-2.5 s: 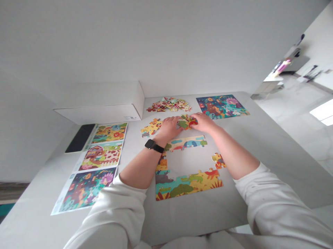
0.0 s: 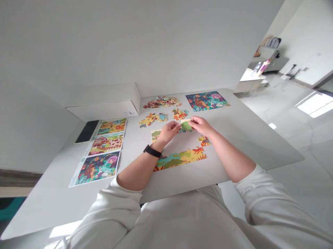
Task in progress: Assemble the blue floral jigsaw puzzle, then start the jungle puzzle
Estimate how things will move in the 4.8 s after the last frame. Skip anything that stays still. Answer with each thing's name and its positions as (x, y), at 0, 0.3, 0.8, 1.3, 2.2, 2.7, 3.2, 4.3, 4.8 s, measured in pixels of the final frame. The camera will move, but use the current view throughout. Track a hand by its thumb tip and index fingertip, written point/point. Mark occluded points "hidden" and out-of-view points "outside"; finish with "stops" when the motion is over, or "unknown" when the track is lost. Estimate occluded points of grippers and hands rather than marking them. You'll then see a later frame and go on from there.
green treetop puzzle piece: (186, 127) (185, 126) (197, 124) (196, 125) (197, 125) (196, 125) stops
left hand: (181, 125)/(178, 129) (178, 124)/(178, 128) (186, 136)/(189, 131) (187, 140)/(189, 134) (187, 140)/(189, 135) (187, 140)/(188, 135) (187, 141)/(189, 136) (158, 113)/(159, 124) (159, 115)/(162, 123)
right hand: (187, 124)/(192, 125) (187, 125)/(188, 121) (197, 120)/(197, 118) (198, 123)/(196, 121) (194, 126)/(195, 123) (194, 127)/(193, 124) (198, 127)/(193, 127) (183, 114)/(183, 113) (179, 113)/(175, 109)

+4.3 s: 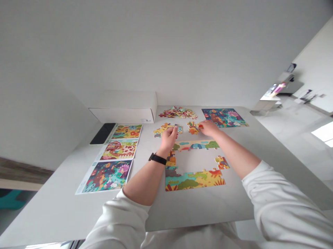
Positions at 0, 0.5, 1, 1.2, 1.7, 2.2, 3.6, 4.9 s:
yellow and brown tree-trunk puzzle piece: (191, 124) (192, 125) (192, 124) (193, 125) (198, 135) (201, 153) (226, 139) (221, 154)
left hand: (177, 125)/(176, 136) (177, 127)/(178, 135) (179, 128)/(180, 136) (180, 128)/(180, 136) (182, 126)/(179, 126) (198, 154)/(192, 151) (201, 153)/(196, 159) (217, 164)/(218, 155)
right hand: (199, 128)/(198, 126) (194, 126)/(190, 121) (195, 128)/(190, 122) (194, 126)/(191, 123) (198, 133)/(198, 130) (198, 144)/(195, 141) (225, 136)/(227, 135) (218, 148)/(216, 146)

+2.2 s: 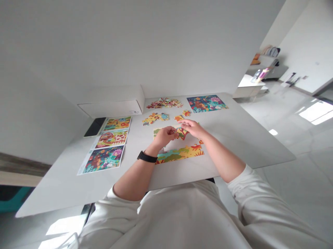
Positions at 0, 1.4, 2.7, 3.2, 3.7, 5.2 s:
yellow and brown tree-trunk puzzle piece: (182, 133) (203, 119) (202, 133) stops
left hand: (180, 134)/(176, 133) (182, 133)/(179, 139) (198, 142)/(200, 135) (198, 144)/(201, 138) (200, 146)/(202, 140) (200, 145)/(203, 142)
right hand: (178, 125)/(178, 124) (202, 117)/(205, 116) (200, 130)/(200, 129) (200, 130)/(200, 129) stops

